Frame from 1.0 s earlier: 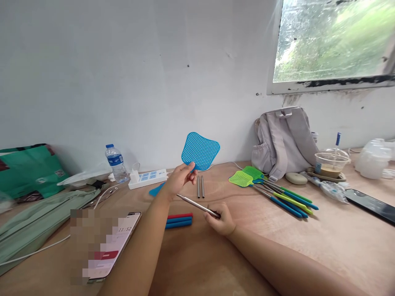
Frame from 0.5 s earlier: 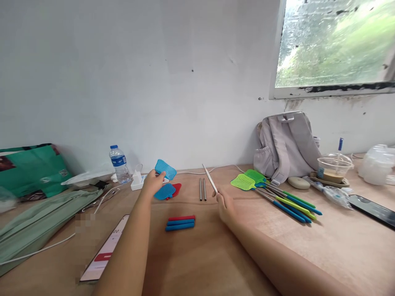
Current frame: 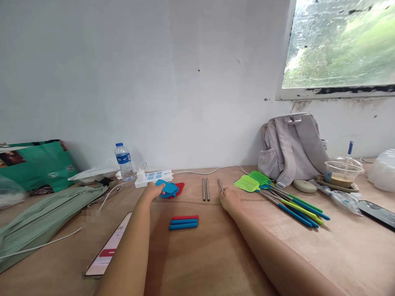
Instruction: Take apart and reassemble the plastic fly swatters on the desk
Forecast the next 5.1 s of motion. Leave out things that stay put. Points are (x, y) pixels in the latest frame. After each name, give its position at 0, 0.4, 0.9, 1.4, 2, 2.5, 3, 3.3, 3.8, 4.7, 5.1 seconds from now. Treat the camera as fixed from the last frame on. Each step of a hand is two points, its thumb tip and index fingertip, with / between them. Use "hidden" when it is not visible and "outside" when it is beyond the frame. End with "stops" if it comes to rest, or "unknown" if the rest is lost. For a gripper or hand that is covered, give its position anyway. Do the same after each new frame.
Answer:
telescopic metal rod: (221, 188) (214, 189) (207, 189) (204, 189) (203, 189) (204, 188) (205, 189) (207, 188) (206, 188) (205, 186) (205, 185)
left hand: (164, 185)/(160, 187) (174, 189)/(172, 191) (203, 210)/(205, 196) (203, 213)/(204, 199) (203, 212)/(203, 196) (202, 211)/(203, 196) (203, 209)/(203, 195) (203, 209)/(202, 193) (203, 209)/(203, 193) (209, 209)/(206, 195) (207, 210)/(204, 193)
right hand: (222, 193)/(223, 193) (214, 199)/(212, 191) (210, 203)/(204, 196) (209, 204)/(203, 195) (209, 203)/(203, 194) (209, 204)/(202, 193) (211, 205)/(205, 192) stops

